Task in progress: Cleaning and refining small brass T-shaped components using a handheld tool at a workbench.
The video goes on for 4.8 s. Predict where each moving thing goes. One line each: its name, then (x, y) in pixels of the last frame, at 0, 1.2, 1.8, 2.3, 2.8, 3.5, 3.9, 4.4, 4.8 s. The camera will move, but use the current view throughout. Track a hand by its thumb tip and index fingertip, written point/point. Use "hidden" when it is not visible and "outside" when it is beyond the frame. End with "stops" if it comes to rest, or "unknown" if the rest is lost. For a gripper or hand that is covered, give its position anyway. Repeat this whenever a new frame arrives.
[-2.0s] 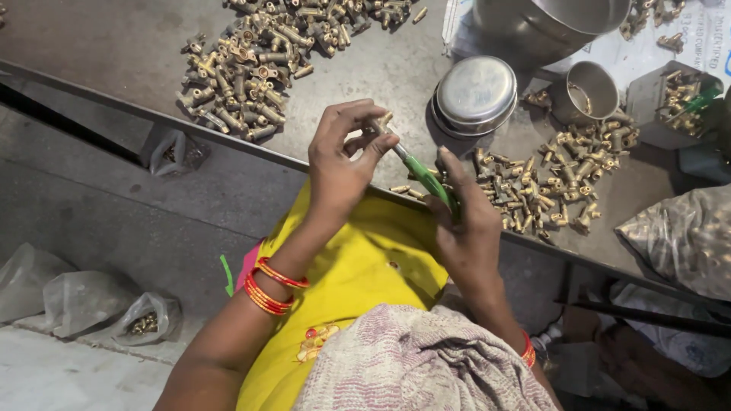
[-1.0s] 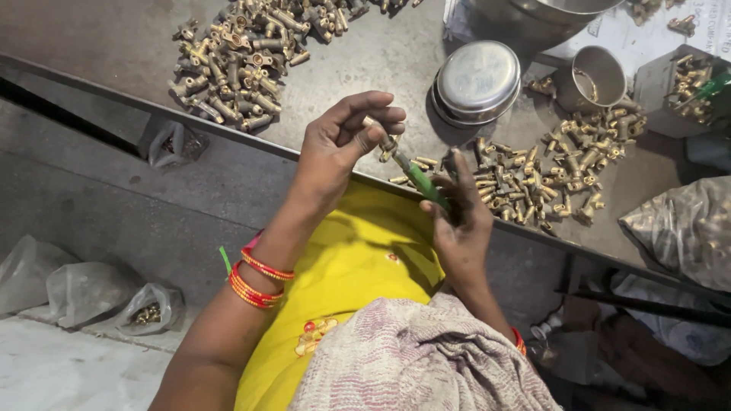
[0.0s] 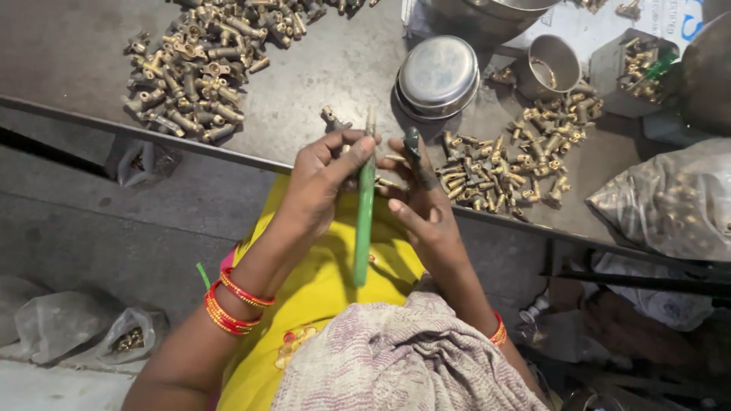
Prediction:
green-handled hand tool: (364, 215) (377, 241) (368, 249) (382, 186) (363, 193) (387, 169) (385, 200) (385, 203) (385, 185)
brass T-shaped fitting: (346, 151) hidden hidden (342, 147) (328, 134) (352, 119) (345, 133) (298, 96) (336, 125)
small brass pin: (370, 121) (413, 159) (415, 159) (362, 108) hidden hidden hidden (345, 140) (349, 143)
left hand: (367, 145)/(376, 141) (400, 168)/(410, 177) (397, 178)/(406, 181) (372, 137)/(365, 135) (303, 104)/(329, 105) (329, 106)/(351, 90) (339, 130)/(346, 110) (289, 95)/(288, 68) (327, 124)/(333, 99)
right hand: (390, 204)/(410, 137) (392, 172)/(438, 113) (415, 157)/(411, 95) (390, 207)/(398, 177) (379, 220)/(403, 164) (406, 198)/(423, 151) (404, 204)/(394, 175) (408, 208)/(395, 178) (400, 206)/(426, 148)

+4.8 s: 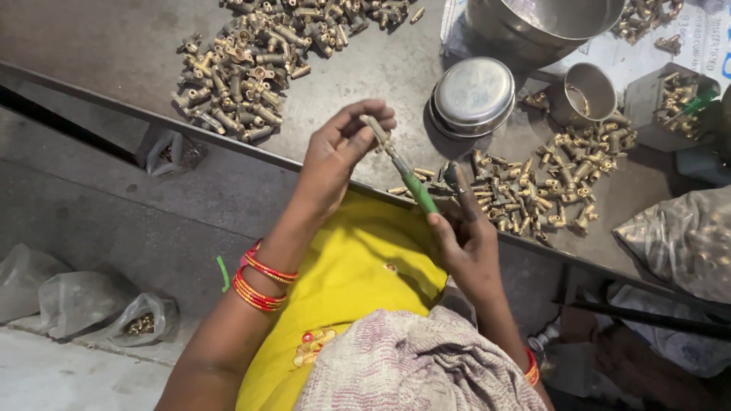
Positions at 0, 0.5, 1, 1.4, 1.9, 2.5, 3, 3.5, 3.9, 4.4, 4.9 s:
green-handled hand tool: (420, 194) (422, 214) (423, 200) (426, 201) (554, 130) (473, 175) (434, 174) (422, 180) (422, 179) (416, 197) (396, 201)
brass T-shaped fitting: (377, 131) (376, 131) (375, 128) (388, 148) outside hidden hidden hidden hidden hidden hidden
brass T-shaped fitting: hidden hidden hidden hidden hidden hidden (345, 102) (358, 129) (382, 126) (358, 161) (371, 153)
small brass pin: hidden hidden hidden hidden hidden hidden (370, 84) (386, 128) (387, 136) (389, 145) (400, 120)
left hand: (371, 130)/(379, 107) (371, 131)/(371, 109) (372, 124)/(379, 101) (387, 146)/(395, 126) (374, 141)/(375, 113) (336, 24)/(326, 12) (346, 81)/(352, 69) (358, 128)/(381, 115) (386, 129)/(389, 98) (368, 167)/(380, 148) (397, 143)/(407, 140)
right hand: (433, 217)/(465, 162) (442, 220)/(419, 238) (437, 222)/(455, 175) (441, 219)/(453, 176) (563, 143)/(588, 110) (485, 196)/(503, 163) (446, 196)/(466, 159) (443, 191)/(448, 153) (428, 201)/(451, 158) (427, 216)/(448, 172) (423, 215)/(423, 161)

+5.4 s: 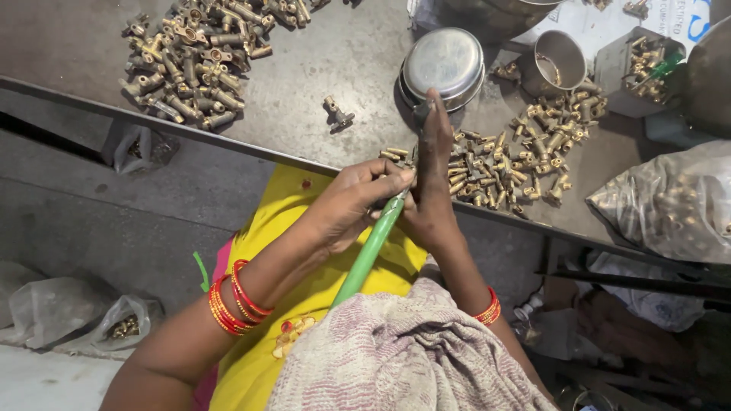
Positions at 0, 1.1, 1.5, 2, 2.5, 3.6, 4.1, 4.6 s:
green-handled hand tool: (372, 244) (364, 233) (381, 192) (367, 188) (378, 184) (389, 205) (386, 195) (386, 193)
brass T-shaped fitting: hidden (354, 166) (334, 141) (337, 138) (346, 131) (348, 132) (309, 108) (320, 112)
small brass pin: (409, 179) (392, 146) (365, 114) hidden hidden hidden (351, 140) (348, 142)
left hand: (403, 176)/(408, 185) (386, 161)/(389, 162) (368, 133)/(359, 134) (319, 101)/(341, 106) (333, 118)/(347, 101) (348, 132)/(354, 108) (306, 100)/(303, 75) (312, 103)/(309, 78)
right hand: (378, 174)/(436, 112) (389, 190)/(413, 127) (387, 200)/(390, 178) (376, 208)/(398, 155) (394, 206)/(412, 156) (409, 204)/(385, 219) (405, 213)/(416, 165) (401, 215)/(418, 165)

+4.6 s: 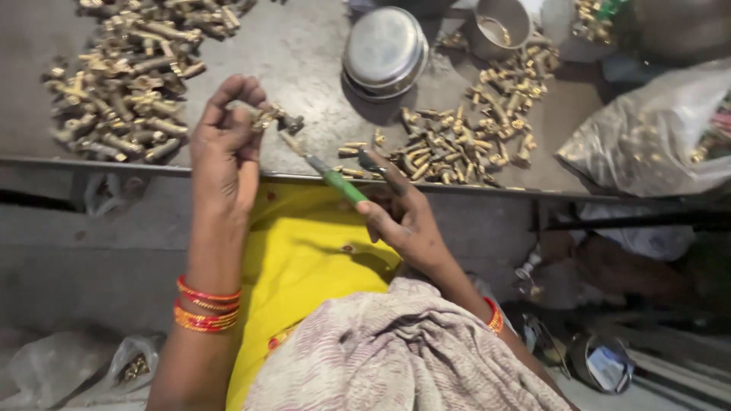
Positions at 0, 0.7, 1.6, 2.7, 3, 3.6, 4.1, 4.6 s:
green-handled hand tool: (344, 187) (349, 186) (346, 184) (384, 125) (365, 142) (338, 166) (339, 168) (344, 159)
brass T-shaped fitting: (258, 115) (254, 115) (289, 134) hidden hidden hidden hidden hidden
left hand: (246, 108)/(237, 82) (243, 108)/(239, 81) (283, 133)/(284, 105) (218, 112)/(220, 91) (237, 112)/(238, 92) (250, 116)/(252, 97) (263, 127)/(264, 109) (266, 130)/(269, 115)
right hand: (362, 207)/(372, 151) (362, 209)/(378, 153) (362, 200)/(375, 144) (400, 145)/(416, 103) (380, 162)/(396, 117) (352, 189)/(359, 140) (350, 189)/(358, 141) (353, 180)/(364, 134)

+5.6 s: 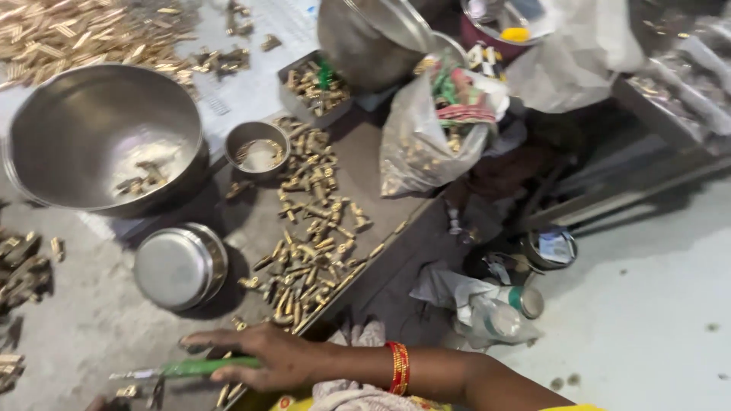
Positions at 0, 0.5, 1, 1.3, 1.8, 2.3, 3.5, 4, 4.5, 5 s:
green-handled hand tool: (194, 369) (208, 353) (196, 371) (191, 369) (187, 368) (184, 363) (176, 370) (174, 363) stops
right hand: (219, 379)/(191, 339) (229, 368)/(204, 328) (220, 387)/(188, 347) (215, 380)/(189, 339) (211, 377)/(185, 337) (210, 376)/(181, 334) (200, 383)/(169, 340) (199, 378)/(176, 336) stops

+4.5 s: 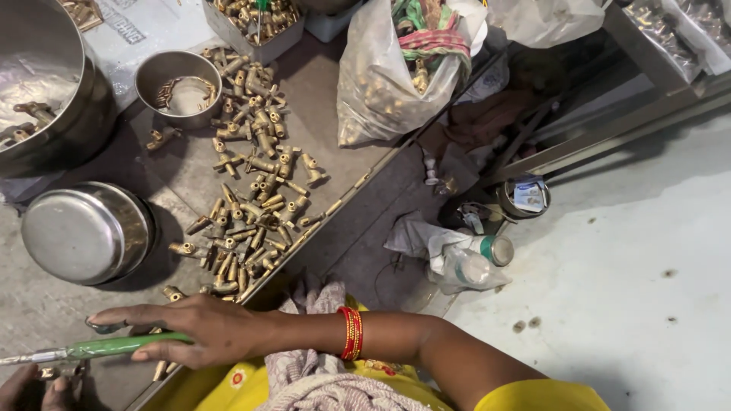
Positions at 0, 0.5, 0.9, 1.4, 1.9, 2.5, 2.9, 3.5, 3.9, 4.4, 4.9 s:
green-handled hand tool: (105, 347) (108, 343) (119, 332) (108, 331) (85, 339) (91, 336) (89, 338) (95, 339) (114, 334) (120, 373) (131, 361)
left hand: (27, 369)/(10, 367) (51, 355)/(48, 354) (70, 363)/(75, 366) (57, 369)/(46, 362) (40, 388)/(31, 372) (45, 382)/(35, 368) (43, 379)/(35, 364) (49, 376)/(42, 373) (24, 383)/(18, 376) (2, 408)/(5, 392) outside
right hand: (140, 361)/(107, 319) (140, 357)/(108, 315) (149, 344)/(113, 304) (143, 341)/(112, 301) (134, 346)/(101, 307) (134, 346)/(101, 304) (126, 349)/(96, 307) (135, 345)/(95, 306) (148, 340)/(113, 298) (154, 373)/(117, 334) (161, 364)/(128, 322)

